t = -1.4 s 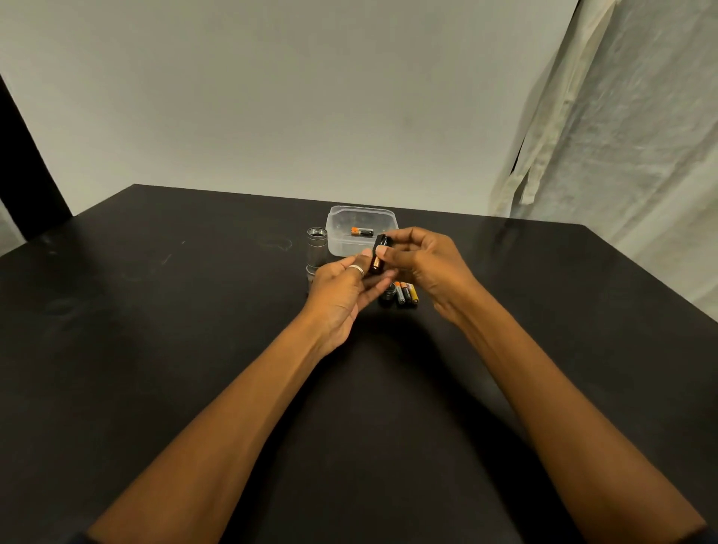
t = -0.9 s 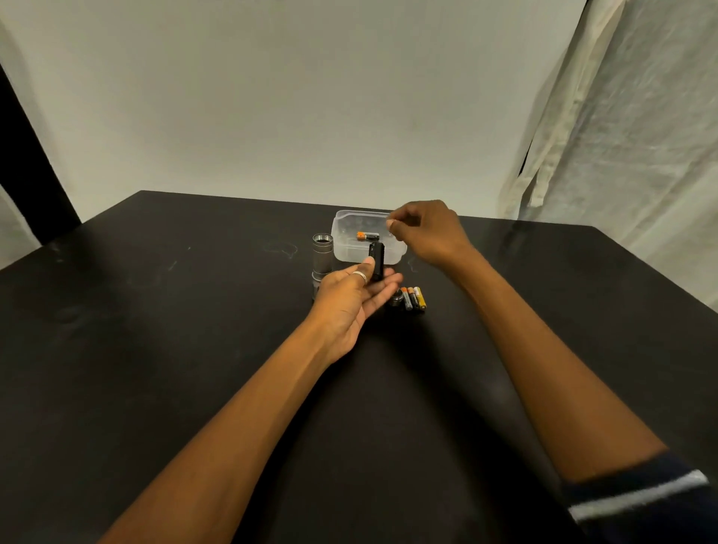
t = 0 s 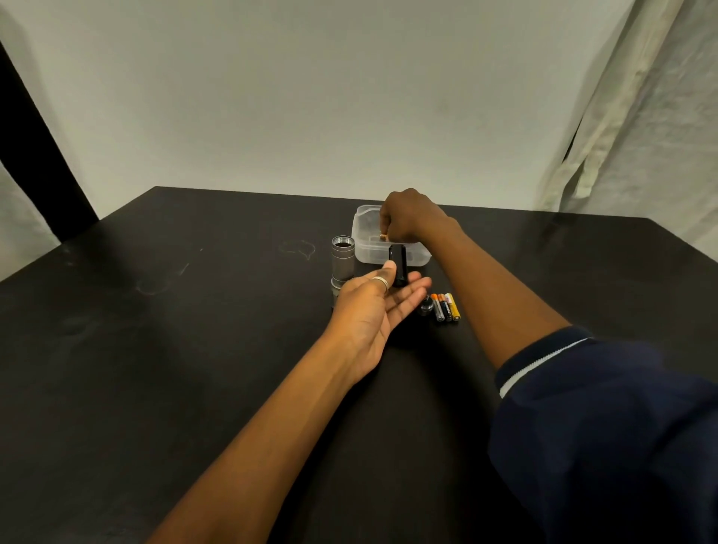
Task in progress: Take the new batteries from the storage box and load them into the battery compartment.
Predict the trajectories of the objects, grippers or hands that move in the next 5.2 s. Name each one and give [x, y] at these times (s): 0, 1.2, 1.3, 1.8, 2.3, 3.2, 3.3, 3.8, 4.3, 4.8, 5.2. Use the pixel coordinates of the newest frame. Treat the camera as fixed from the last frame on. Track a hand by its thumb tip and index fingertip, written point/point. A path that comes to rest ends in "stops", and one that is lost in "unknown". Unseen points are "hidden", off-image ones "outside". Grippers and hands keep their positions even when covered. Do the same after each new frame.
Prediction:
black and copper battery: [387, 238] hidden hidden [402, 265] [406, 271] [408, 260] [398, 259] [392, 262] [393, 262] hidden hidden
silver and orange battery: [392, 236] [392, 236] [392, 236] [392, 236] [392, 236] [392, 236] [392, 236] [386, 233] [402, 238] [426, 247] [431, 251]
left hand: [396, 269]/[407, 271] [387, 269]/[411, 263] [390, 270]/[411, 262] [390, 270]/[408, 260] [395, 267]/[413, 259] [404, 264]/[423, 270] [396, 265]/[417, 272] [389, 268]/[407, 269] [391, 267]/[409, 268] [396, 265]/[414, 266] [391, 266]/[408, 268]
right hand: [389, 228]/[387, 227] [406, 253]/[408, 249] [406, 256]/[410, 252] [402, 260]/[405, 249] [405, 251]/[410, 231] [413, 209]/[413, 230] [412, 201]/[413, 210] [387, 228]/[381, 225] [392, 214]/[381, 209] [438, 235]/[432, 227] [444, 245]/[439, 234]

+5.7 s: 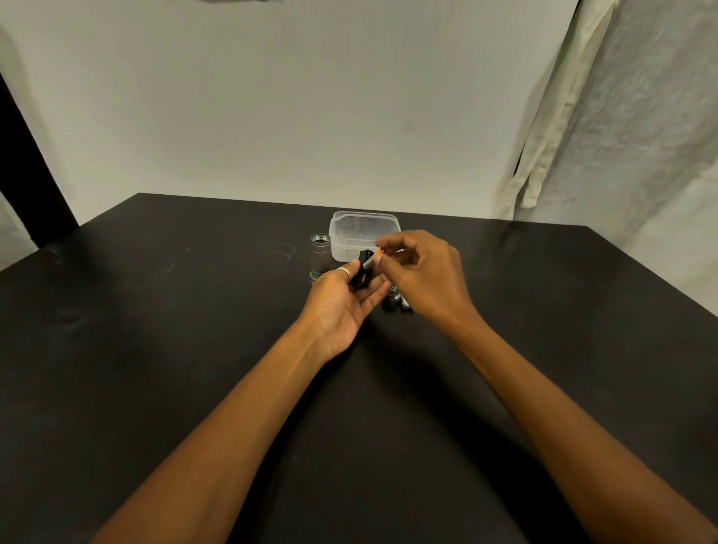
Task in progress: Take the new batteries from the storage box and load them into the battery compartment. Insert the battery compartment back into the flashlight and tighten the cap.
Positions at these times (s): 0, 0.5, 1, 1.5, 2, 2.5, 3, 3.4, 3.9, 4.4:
black cylindrical battery holder: [362, 269] [364, 267] [371, 265] [371, 267] [383, 238] [382, 250] [398, 246] [393, 240] [381, 247] hidden
silver flashlight body: [320, 258] [320, 258] [320, 258] [320, 258] [320, 258] [320, 258] [345, 254] [351, 260] [353, 262] [346, 260]
silver and orange battery: [374, 259] [367, 263] [372, 264] [372, 267] [382, 260] [393, 253] [404, 245] [398, 241] hidden hidden
left hand: [361, 264]/[379, 260] [359, 264]/[380, 259] [363, 263]/[383, 261] [365, 260]/[385, 259] [362, 226]/[363, 264] [357, 262]/[300, 227] [353, 264]/[349, 236] [355, 270]/[354, 237] [357, 273]/[356, 238] [358, 268]/[346, 247]
right hand: [382, 256]/[379, 243] [364, 278]/[364, 269] [366, 277]/[369, 254] [369, 271]/[371, 253] [385, 253]/[389, 229] [379, 262]/[380, 238] [406, 243]/[399, 242] [407, 238]/[405, 232] [379, 251]/[388, 241] [392, 255]/[389, 249]

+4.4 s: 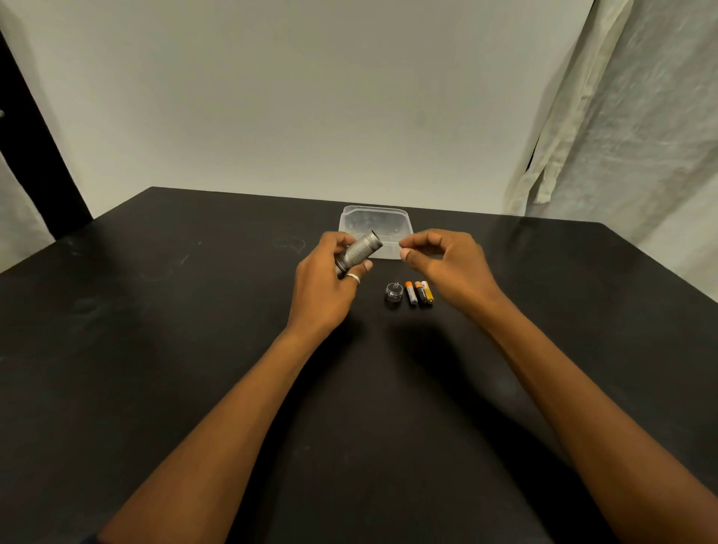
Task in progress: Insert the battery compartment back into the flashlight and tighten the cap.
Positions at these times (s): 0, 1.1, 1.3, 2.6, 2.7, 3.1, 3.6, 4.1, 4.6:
silver flashlight body: [358, 254] [362, 254] [363, 259] [369, 268] stops
silver flashlight tail cap: [394, 292] [411, 243] [408, 245] [398, 262] stops
left hand: [369, 262]/[357, 241] [376, 265]/[364, 245] [373, 272]/[363, 248] [372, 283]/[368, 256] stops
right hand: [404, 250]/[401, 243] [410, 245]/[403, 228] [401, 254]/[410, 233] [393, 268]/[393, 252] [396, 276]/[392, 253] [395, 248]/[396, 268] [391, 265]/[394, 253] [397, 272]/[395, 255] [395, 257]/[396, 252]

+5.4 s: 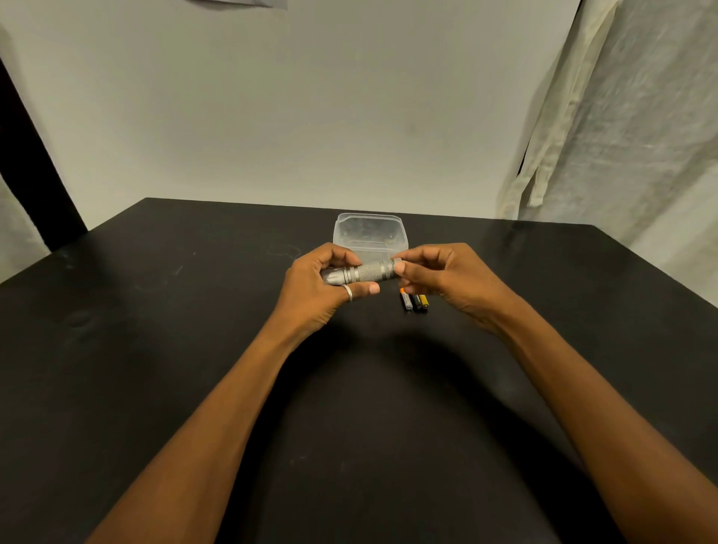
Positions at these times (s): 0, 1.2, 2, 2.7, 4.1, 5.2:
right hand: [399, 268]/[392, 265] [400, 271]/[396, 262] [401, 277]/[396, 260] [397, 261]/[400, 286] stops

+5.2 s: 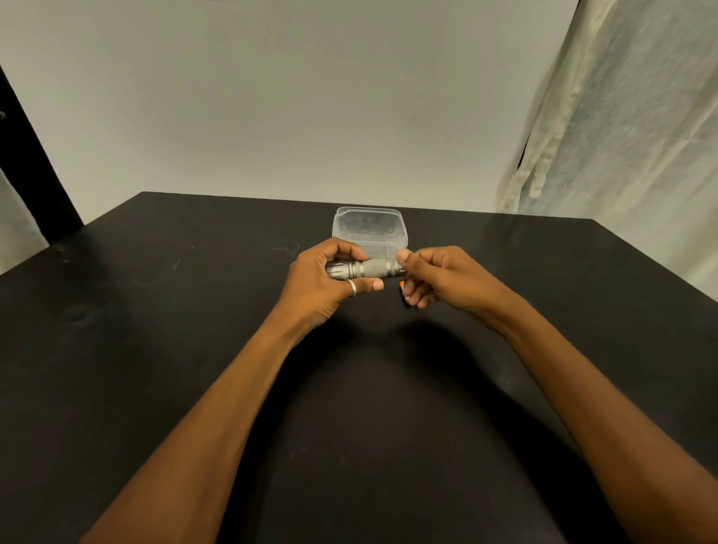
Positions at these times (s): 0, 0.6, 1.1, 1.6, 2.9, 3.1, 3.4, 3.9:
silver flashlight body: [362, 269] [363, 269] [363, 273] [355, 250] [355, 270] stops
silver flashlight tail cap: [401, 267] [400, 267] [401, 271] [388, 269] [354, 293] stops
left hand: [380, 287]/[362, 262] [380, 288]/[363, 262] [383, 291]/[365, 265] [356, 246]/[344, 234] [359, 254]/[366, 262] stops
right hand: [398, 256]/[400, 281] [397, 262]/[398, 275] [396, 254]/[396, 280] [386, 265]/[385, 265] [360, 295]/[337, 272] [365, 298]/[337, 275] stops

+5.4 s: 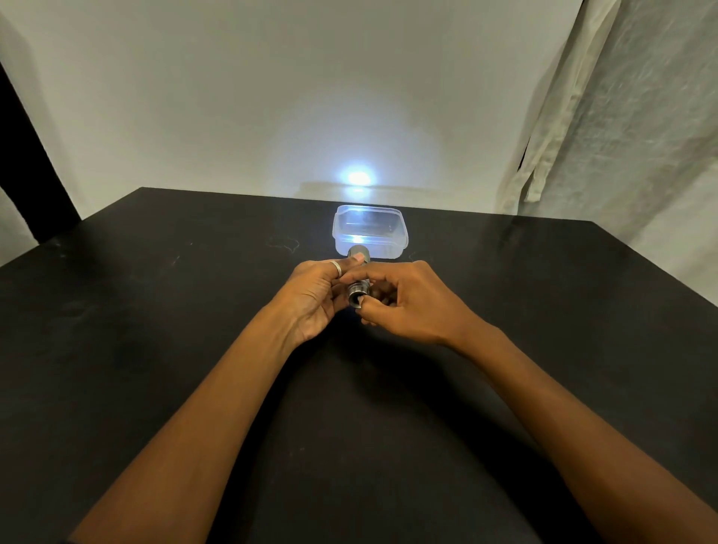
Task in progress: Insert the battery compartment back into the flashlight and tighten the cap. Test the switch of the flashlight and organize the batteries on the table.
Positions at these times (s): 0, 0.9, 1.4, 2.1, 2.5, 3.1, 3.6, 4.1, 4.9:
silver flashlight body: [359, 274] [360, 270] [366, 237] [329, 232] [312, 219] [306, 195] stops
silver flashlight tail cap: [359, 295] [363, 287] [381, 222] [340, 211] [322, 198] [305, 172] stops
left hand: [361, 256]/[369, 267] [364, 250]/[370, 262] [370, 248]/[373, 236] [335, 257]/[334, 242] [319, 238]/[310, 226] [317, 208]/[306, 206] [317, 208]/[303, 203] [311, 203]/[286, 190] [409, 303]/[402, 264]
right hand: [366, 297]/[340, 278] [372, 288]/[344, 268] [383, 222]/[364, 231] [348, 225]/[352, 212] [329, 265]/[331, 270] [311, 258]/[324, 269] [315, 256]/[326, 264] [331, 243]/[335, 250] [421, 309]/[406, 272]

